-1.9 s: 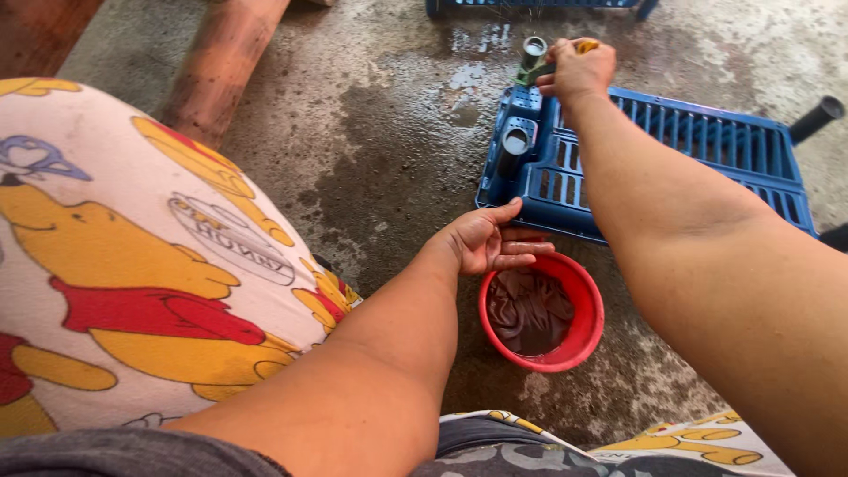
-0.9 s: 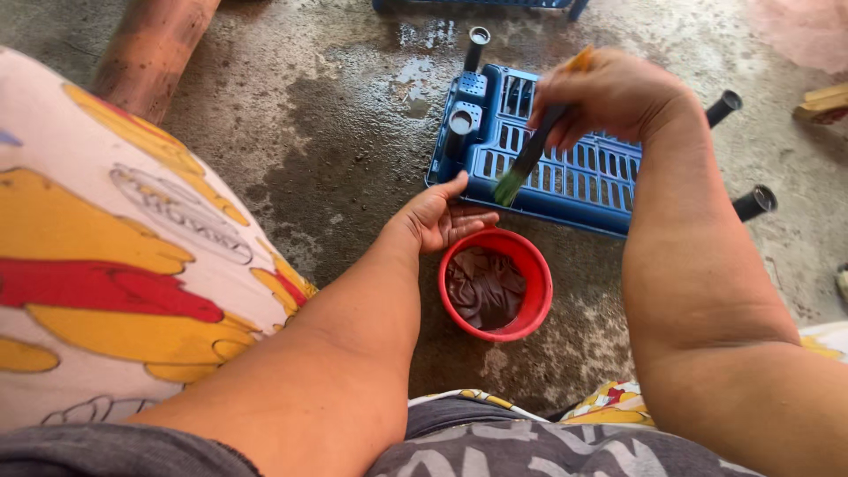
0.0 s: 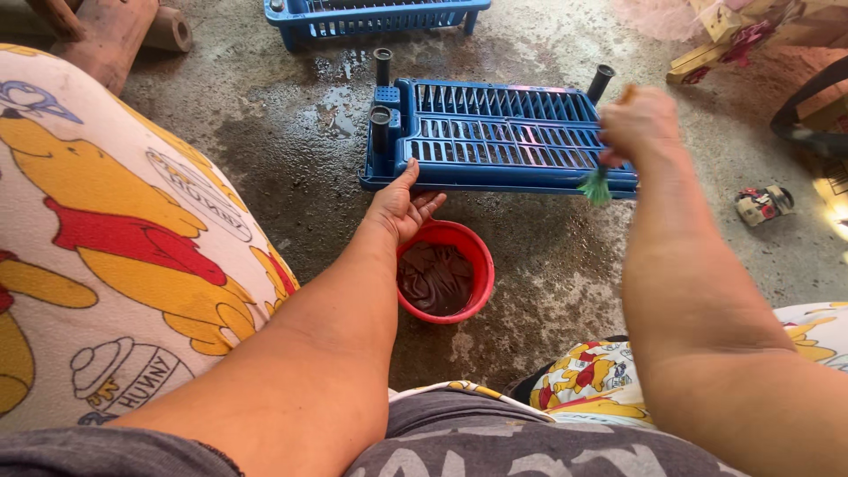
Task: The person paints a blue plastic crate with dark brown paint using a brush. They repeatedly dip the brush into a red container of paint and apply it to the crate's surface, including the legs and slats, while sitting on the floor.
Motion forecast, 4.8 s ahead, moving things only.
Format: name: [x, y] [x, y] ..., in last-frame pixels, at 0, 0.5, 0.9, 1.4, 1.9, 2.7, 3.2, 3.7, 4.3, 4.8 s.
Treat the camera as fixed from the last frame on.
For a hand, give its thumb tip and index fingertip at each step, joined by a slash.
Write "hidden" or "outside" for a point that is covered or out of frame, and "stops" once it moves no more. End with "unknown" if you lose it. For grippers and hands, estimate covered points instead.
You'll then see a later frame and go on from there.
blue plastic dish rack: [501, 135] [507, 115] [551, 104] [520, 84] [516, 110] [490, 111] [473, 105] stops
paintbrush with green bristles: [607, 156] [596, 80] [646, 199] [646, 184] [676, 86] [453, 231] [422, 284] [412, 262] [474, 134] [431, 132]
left hand: [413, 161]/[421, 164] [409, 112]/[431, 126] [411, 40]/[436, 69] outside [357, 80]/[336, 87] [389, 162]/[361, 138] [438, 174]/[426, 168] [413, 151]/[409, 166] [295, 163]/[334, 161] [300, 154]/[338, 152]
right hand: [597, 121]/[603, 132] [626, 21]/[616, 29] [650, 143]/[664, 145] [648, 84]/[678, 108] [639, 92]/[684, 105] [432, 208]/[429, 223] [444, 299]/[439, 291] [424, 277]/[425, 276] [492, 97]/[483, 101] [436, 92]/[433, 112]

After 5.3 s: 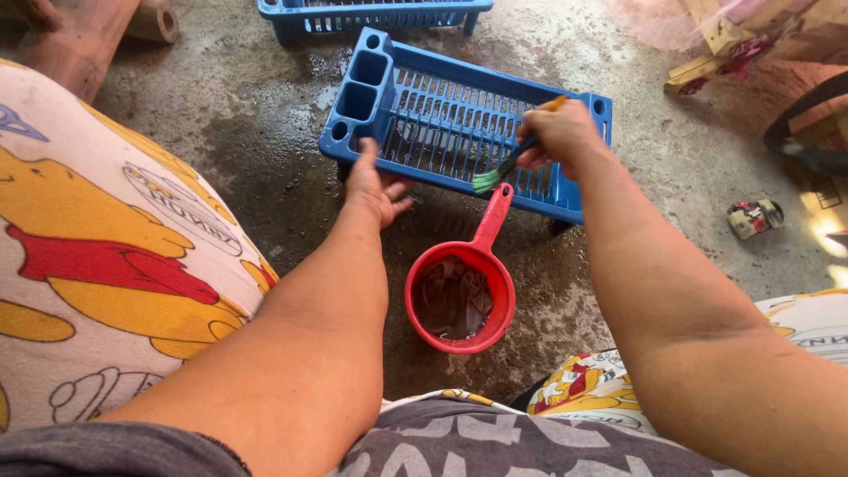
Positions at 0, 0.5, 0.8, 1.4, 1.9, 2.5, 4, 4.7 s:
blue plastic dish rack: [466, 127] [466, 127] [466, 127] [493, 140] [478, 134] [466, 134] [444, 134] [462, 132]
paintbrush with green bristles: [519, 151] [521, 202] [473, 207] [448, 152] [487, 154] [576, 182] [555, 151] [599, 147]
red plastic dipper with handle: [458, 297] [458, 285] [450, 251] stops
left hand: [364, 138]/[387, 153] [456, 215]/[455, 215] [397, 204]/[392, 204] [390, 161]/[397, 164] [417, 170]/[430, 178] [432, 172]/[433, 176] [431, 177]/[439, 192] [422, 173]/[433, 181]
right hand: [527, 119]/[525, 129] [527, 158]/[524, 176] [470, 176]/[469, 202] [468, 116]/[460, 137] [505, 120]/[495, 133] [578, 145]/[574, 166] [551, 115]/[555, 140] [607, 109]/[604, 132]

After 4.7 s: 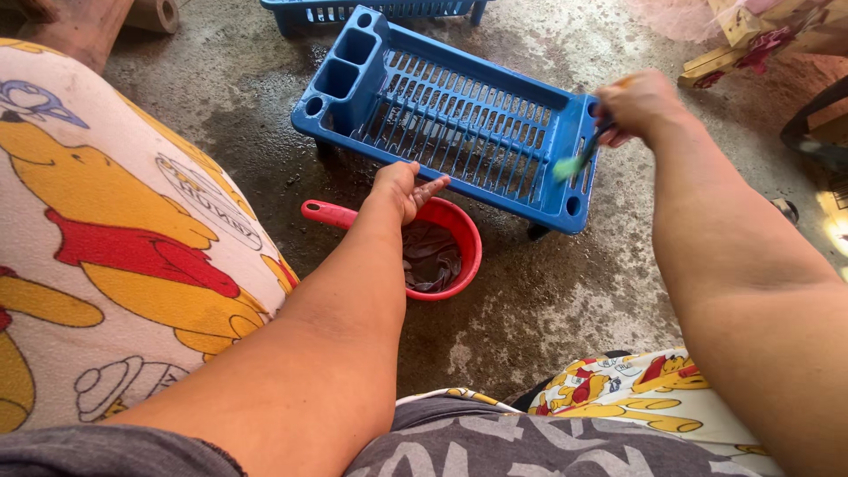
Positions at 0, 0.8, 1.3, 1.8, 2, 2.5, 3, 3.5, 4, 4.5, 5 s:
blue plastic dish rack: [450, 122] [455, 124] [486, 122] [486, 113] [492, 114] [488, 114] [481, 116] [488, 104] [499, 102] [528, 119] [537, 132]
paintbrush with green bristles: [592, 138] [416, 247] [394, 103] [384, 119] [381, 96] [379, 112] [385, 90] [390, 69] [395, 48] [428, 60] [454, 70]
left hand: [413, 165]/[424, 173] [370, 147]/[376, 149] [372, 155]/[378, 151] [380, 152]/[380, 150] [380, 153]/[377, 150] [378, 156]/[375, 153] [370, 145]/[365, 144] [382, 155]/[369, 144] [394, 171]/[342, 164] [403, 165]/[390, 154] [411, 174]/[397, 163]
right hand: [600, 98]/[597, 122] [401, 252]/[407, 255] [404, 55]/[399, 82] [374, 77]/[374, 99] [384, 65]/[382, 87] [368, 82]/[375, 100] [312, 92]/[325, 97] [318, 74]/[335, 93] [399, 6]/[398, 33] [408, 50]/[416, 64] [451, 17]/[456, 42]

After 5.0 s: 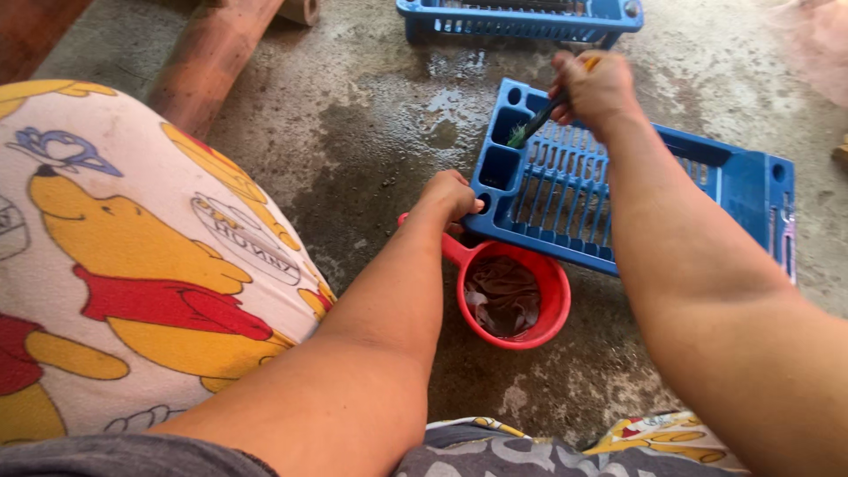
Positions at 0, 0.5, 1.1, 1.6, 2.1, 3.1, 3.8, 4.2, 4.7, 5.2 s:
blue plastic dish rack: [629, 188] [624, 209] [641, 209] [629, 204] [625, 216] [550, 194] [558, 195] [544, 199] [554, 196] [554, 196]
paintbrush with green bristles: [547, 109] [479, 289] [506, 158] [497, 149] [489, 298] [643, 236] [549, 205] [565, 213] [532, 289] [515, 283]
left hand: [482, 206]/[469, 191] [476, 208]/[465, 205] [476, 212]/[468, 182] [478, 209]/[472, 180] [467, 212]/[455, 186] [538, 244]/[526, 231] [524, 259]/[511, 164] [506, 233]/[492, 155] [513, 260]/[506, 264] [492, 308]/[496, 302]
right hand: [553, 55]/[554, 80] [474, 314]/[469, 312] [518, 118]/[514, 132] [483, 149]/[489, 166] [478, 307]/[474, 298] [644, 211]/[641, 217] [546, 179]/[544, 189] [565, 162]/[563, 172] [530, 281]/[523, 282] [504, 277]/[503, 280]

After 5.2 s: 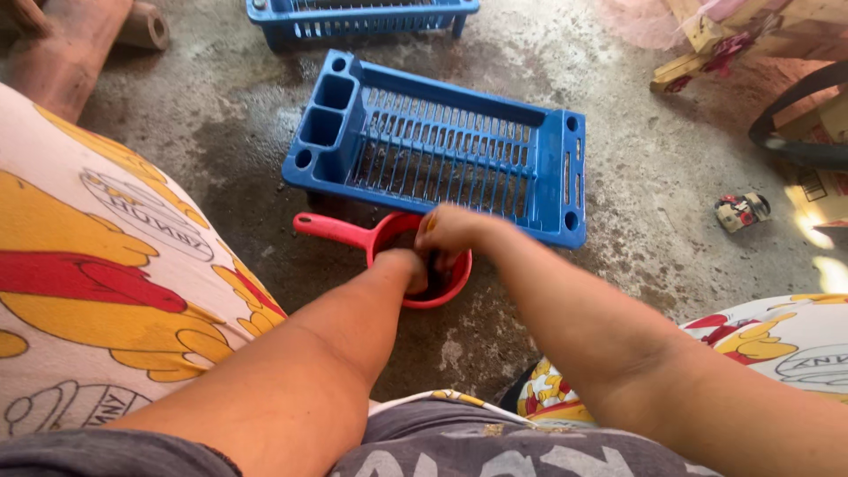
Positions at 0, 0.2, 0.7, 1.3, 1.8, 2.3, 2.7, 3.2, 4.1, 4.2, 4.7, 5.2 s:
blue plastic dish rack: [437, 148] [437, 148] [430, 152] [421, 136] [420, 144] [423, 148] [424, 149] [422, 146] [413, 152] [417, 150] [418, 148] [438, 132]
paintbrush with green bristles: [431, 249] [459, 172] [436, 169] [419, 256] [507, 204] [567, 192] [557, 210] [560, 199] [530, 183] [451, 237] [490, 194] [573, 124]
left hand: [419, 283]/[423, 278] [446, 253]/[429, 264] [417, 209]/[423, 238] [403, 192]/[417, 213] [396, 187]/[401, 204] [398, 189]/[403, 205] [398, 193]/[402, 209] [396, 190]/[401, 208] [390, 194]/[397, 210] [392, 195]/[400, 211] [389, 191]/[394, 202] [392, 181]/[395, 196]
right hand: [419, 245]/[420, 249] [460, 134]/[459, 143] [438, 144]/[437, 149] [403, 245]/[405, 246] [515, 148]/[514, 172] [573, 152]/[569, 172] [543, 200]/[541, 215] [551, 179]/[558, 207] [535, 138]/[537, 158] [453, 213]/[455, 217] [511, 169]/[512, 172] [579, 107]/[582, 110]

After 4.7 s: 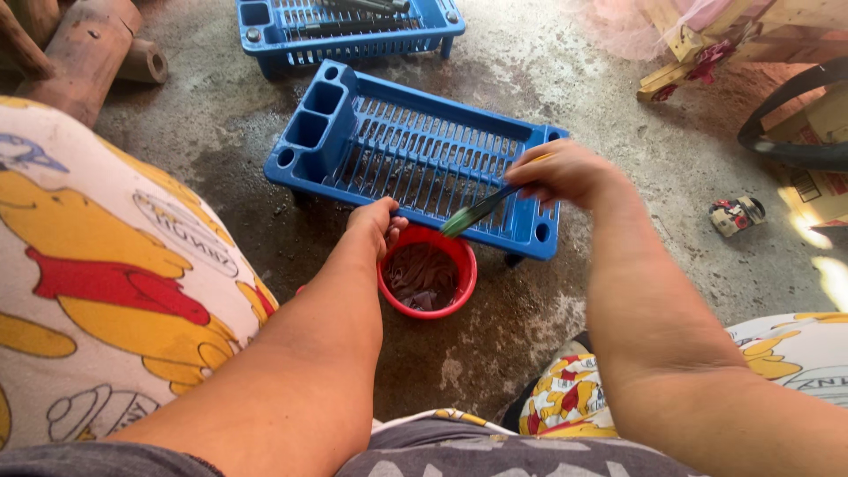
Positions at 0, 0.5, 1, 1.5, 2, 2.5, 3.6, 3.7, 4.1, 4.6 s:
blue plastic dish rack: [421, 159] [438, 147] [440, 146] [429, 157] [422, 160] [419, 165] [418, 150] [418, 150] [444, 132] [430, 118]
paintbrush with green bristles: [493, 200] [571, 130] [584, 75] [496, 157] [453, 135] [513, 132] [444, 128] [420, 99] [372, 136] [368, 121]
left hand: [395, 202]/[400, 213] [398, 192]/[401, 207] [402, 190]/[405, 206] [404, 197]/[408, 213] [410, 199]/[414, 217] [400, 194]/[398, 211] [376, 213]/[379, 223] [345, 192]/[348, 192] [362, 180]/[366, 177] [371, 177]/[371, 179]
right hand: [512, 175]/[513, 178] [576, 113]/[578, 116] [584, 49]/[594, 58] [485, 129]/[492, 140] [448, 119]/[452, 123] [526, 86]/[524, 110] [427, 77]/[442, 108] [413, 53]/[419, 78] [365, 107]/[372, 118] [359, 117]/[368, 127]

